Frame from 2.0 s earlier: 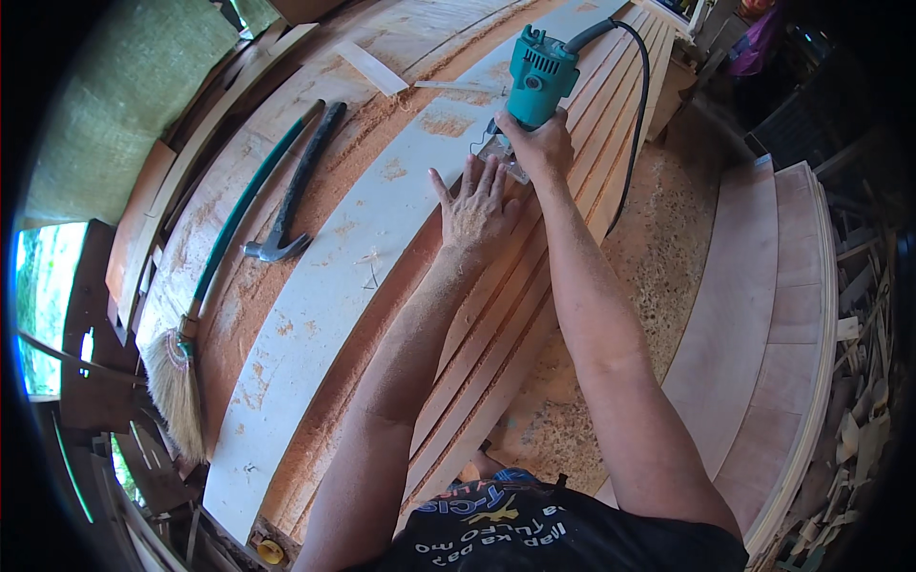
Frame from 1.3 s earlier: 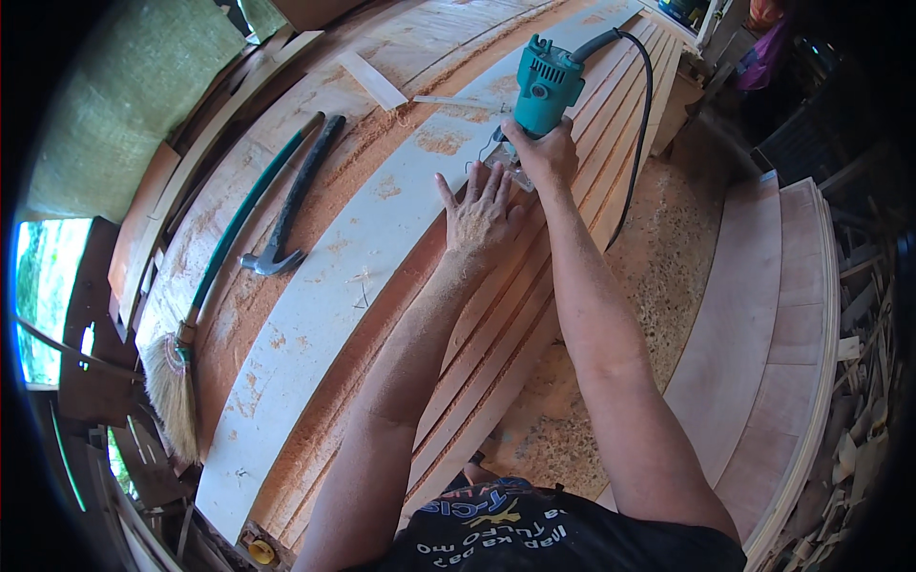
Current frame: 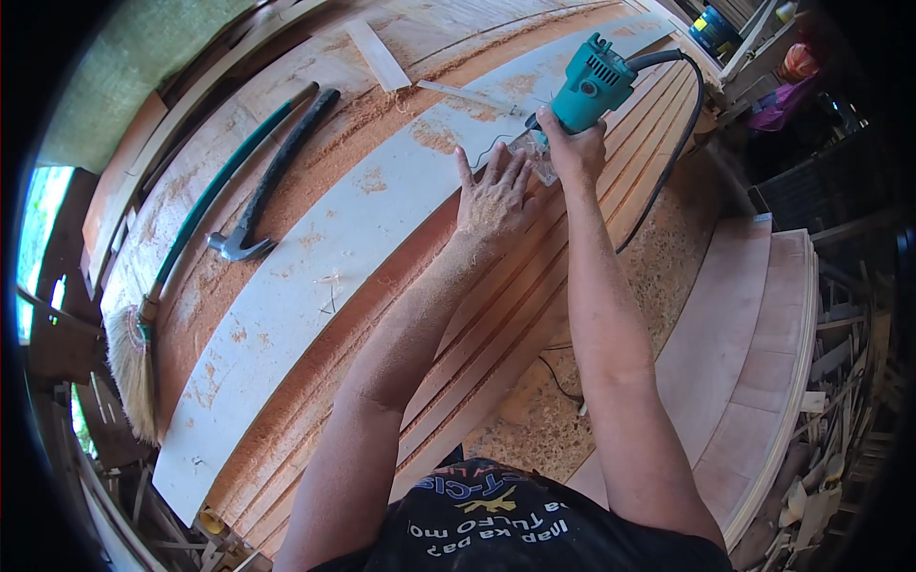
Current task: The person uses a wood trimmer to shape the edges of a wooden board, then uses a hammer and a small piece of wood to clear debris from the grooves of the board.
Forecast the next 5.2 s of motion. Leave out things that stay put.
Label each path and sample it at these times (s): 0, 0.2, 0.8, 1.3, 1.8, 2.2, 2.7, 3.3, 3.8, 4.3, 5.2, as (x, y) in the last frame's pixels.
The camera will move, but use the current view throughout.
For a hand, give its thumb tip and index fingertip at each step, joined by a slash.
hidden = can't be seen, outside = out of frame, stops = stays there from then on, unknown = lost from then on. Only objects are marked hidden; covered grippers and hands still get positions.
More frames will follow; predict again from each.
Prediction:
teal electric wood trimmer: (585, 94) (586, 92) (589, 87) (597, 81) (597, 86) (606, 83) (623, 78) (608, 84) (620, 73) (622, 69) (626, 62)
left hand: (533, 198)/(525, 157) (537, 194)/(528, 155) (540, 180)/(537, 146) (549, 173)/(545, 137) (550, 175)/(545, 140) (559, 168)/(553, 134) (576, 159)/(567, 128) (572, 157)/(563, 130) (577, 152)/(570, 120) (581, 145)/(576, 116) (589, 132)/(582, 106)
right hand: (537, 108)/(580, 117) (541, 108)/(584, 116) (550, 99)/(591, 108) (559, 95)/(596, 103) (560, 98)/(596, 103) (567, 92)/(600, 99) (584, 86)/(601, 93) (575, 95)/(602, 102) (583, 81)/(614, 91) unknown

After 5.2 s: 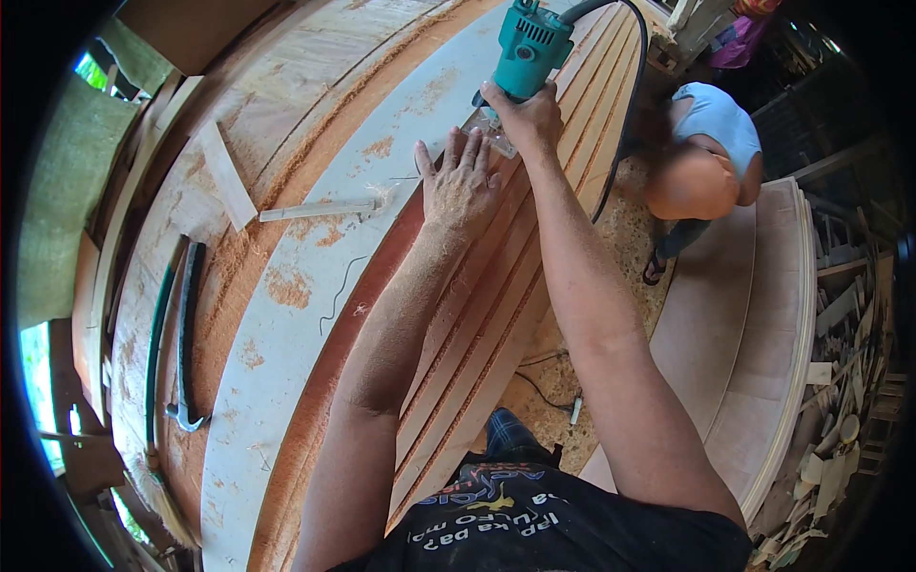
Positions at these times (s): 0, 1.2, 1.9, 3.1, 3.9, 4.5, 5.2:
teal electric wood trimmer: (527, 57) (530, 54) (529, 61) (516, 59) (527, 50) (534, 44) (544, 35)
left hand: (493, 172)/(480, 136) (325, 219)/(292, 197) (343, 217)/(303, 187) (498, 161)/(477, 128) (506, 146)/(487, 115) (516, 136)/(494, 105) (525, 122)/(505, 94)
right hand: (481, 87)/(529, 83) (488, 78)/(538, 75) (498, 69)/(534, 66) (482, 83)/(526, 75) unknown

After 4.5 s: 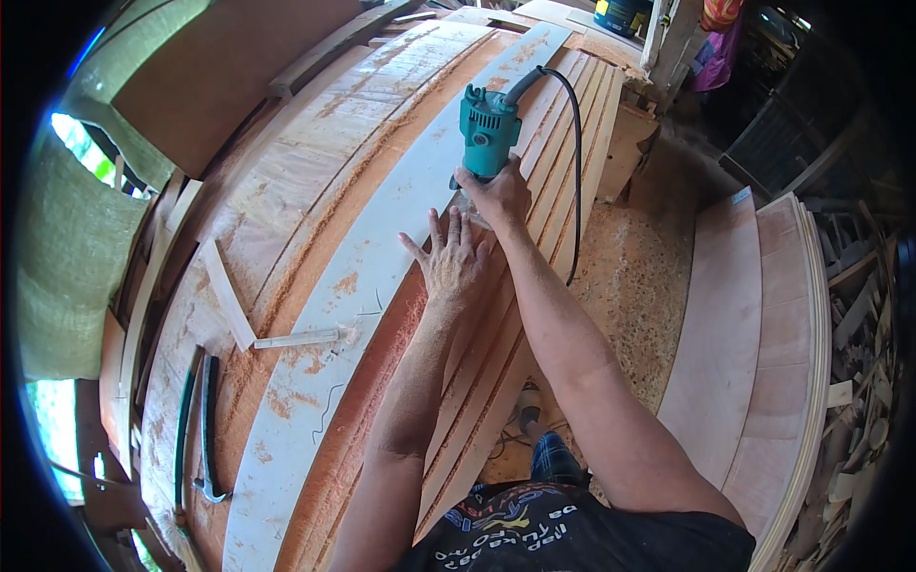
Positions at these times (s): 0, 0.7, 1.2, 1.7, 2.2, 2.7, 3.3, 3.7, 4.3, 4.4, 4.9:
teal electric wood trimmer: (487, 140) (496, 126) (501, 118) (509, 109) (518, 101) (516, 102) (522, 107) (524, 106) (520, 112) (520, 110) (519, 105)
left hand: (481, 241)/(458, 211) (490, 223)/(468, 196) (494, 216)/(473, 186) (500, 204)/(480, 176) (508, 193)/(488, 165) (465, 341)/(439, 307) (451, 347)/(429, 318) (514, 202)/(494, 179) (517, 204)/(497, 175) (516, 201)/(496, 172) (516, 193)/(498, 166)
right hand: (456, 172)/(497, 155) (466, 157)/(505, 145) (472, 148)/(510, 138) (480, 138)/(517, 129) (486, 127)/(524, 122) (486, 131)/(524, 124) (489, 130)/(528, 123) stops

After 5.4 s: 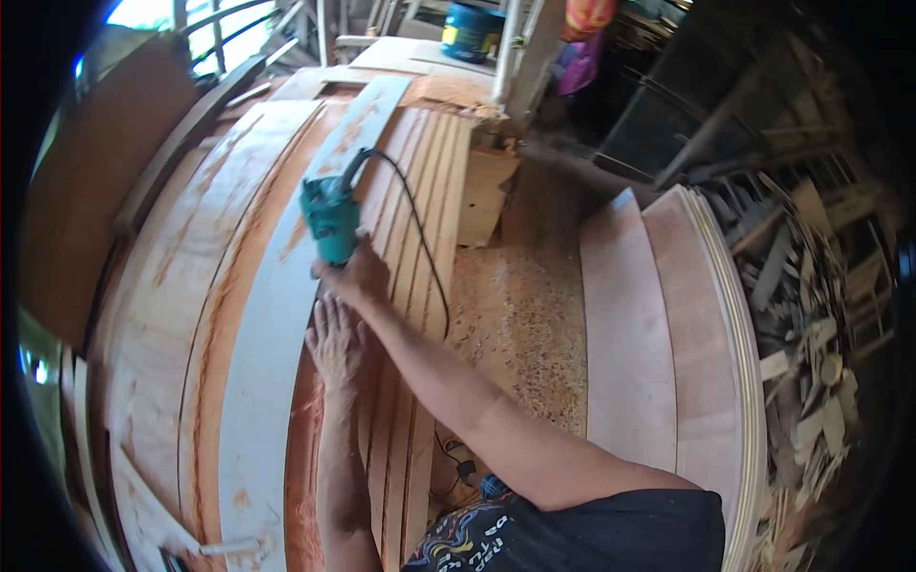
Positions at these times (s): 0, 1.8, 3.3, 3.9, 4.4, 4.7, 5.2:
teal electric wood trimmer: (332, 226) (353, 184) (380, 152) (384, 143) (386, 137) (386, 133) (388, 128)
left hand: (360, 320)/(336, 292) (373, 276)/(350, 254) (387, 244)/(365, 222) (392, 233)/(370, 212) (391, 224)/(373, 203) (392, 218)/(374, 198) (395, 212)/(376, 191)
right hand: (320, 260)/(353, 231) (335, 217)/(369, 193) (354, 185)/(388, 168) (359, 175)/(391, 161) (363, 168)/(394, 153) (363, 164)/(395, 147) (365, 159)/(396, 144)

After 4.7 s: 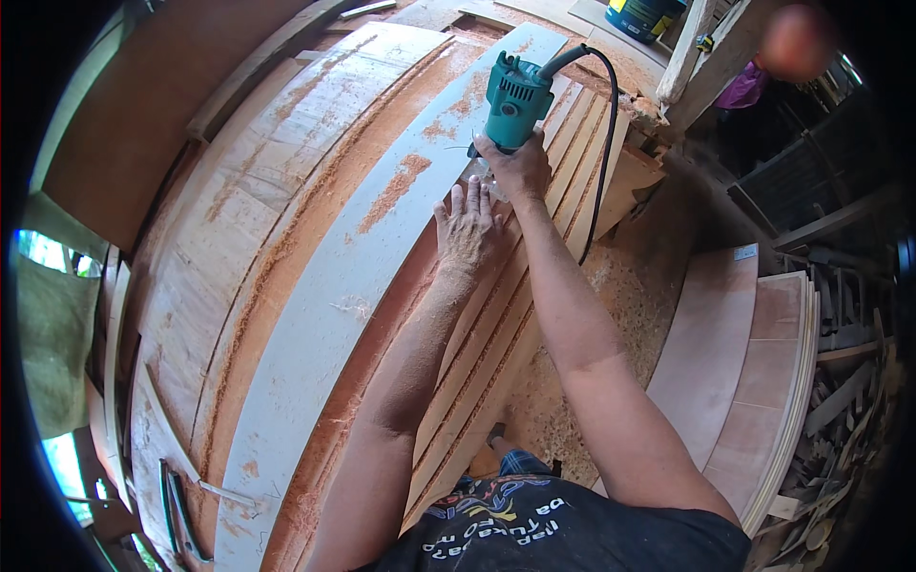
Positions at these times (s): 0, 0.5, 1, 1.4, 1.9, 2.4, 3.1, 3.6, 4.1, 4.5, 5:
teal electric wood trimmer: (514, 107) (518, 100) (521, 94) (519, 89) (512, 87) (514, 80) (524, 76) (515, 77) (512, 74) (530, 73) (551, 63)
left hand: (496, 213)/(480, 181) (502, 205)/(485, 172) (506, 197)/(487, 166) (506, 190)/(489, 160) (502, 184)/(491, 153) (504, 176)/(489, 148) (513, 172)/(496, 142) (507, 170)/(494, 140) (503, 164)/(496, 135) (519, 162)/(503, 133) (527, 157)/(512, 129)
right hand: (476, 140)/(522, 125) (480, 133)/(523, 121) (485, 125)/(526, 116) (487, 119)/(526, 111) (489, 113)/(526, 102) (491, 107)/(527, 99) (499, 103)/(534, 95) (497, 101)/(530, 91) (496, 98)/(529, 90) (507, 95)/(540, 89) (524, 84)/(547, 83)

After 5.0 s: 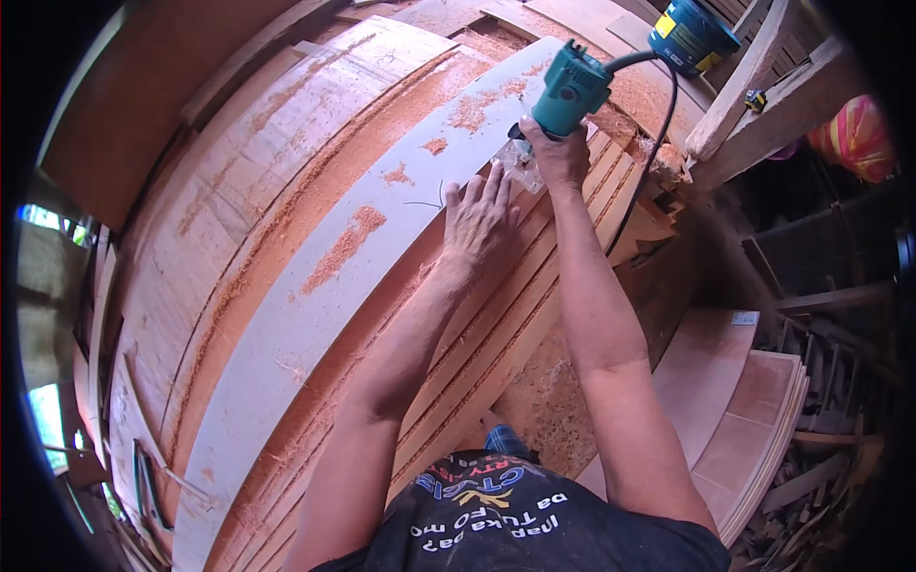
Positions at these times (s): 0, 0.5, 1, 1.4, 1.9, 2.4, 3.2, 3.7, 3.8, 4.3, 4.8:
teal electric wood trimmer: (564, 97) (696, 263) (705, 302) (715, 302) (711, 282) (663, 326) (662, 295) (471, 268) (454, 265) (411, 279) (407, 316)
left hand: (511, 211)/(499, 173) (463, 292)/(448, 251) (577, 181)/(561, 159) (562, 175)/(549, 176) (571, 180)/(560, 187) (717, 300)/(708, 273) (565, 317)/(556, 277) (216, 492)/(205, 492) (218, 502)/(208, 503) (226, 503)/(211, 505) (213, 504)/(204, 504)
right hand: (524, 120)/(555, 119) (697, 259)/(687, 247) (712, 305)/(699, 290) (724, 305)/(710, 290) (721, 285)/(701, 268) (654, 331)/(662, 309) (640, 321)/(652, 290) (470, 261)/(448, 243) (443, 256)/(430, 240) (400, 258)/(388, 263) (403, 307)/(413, 325)

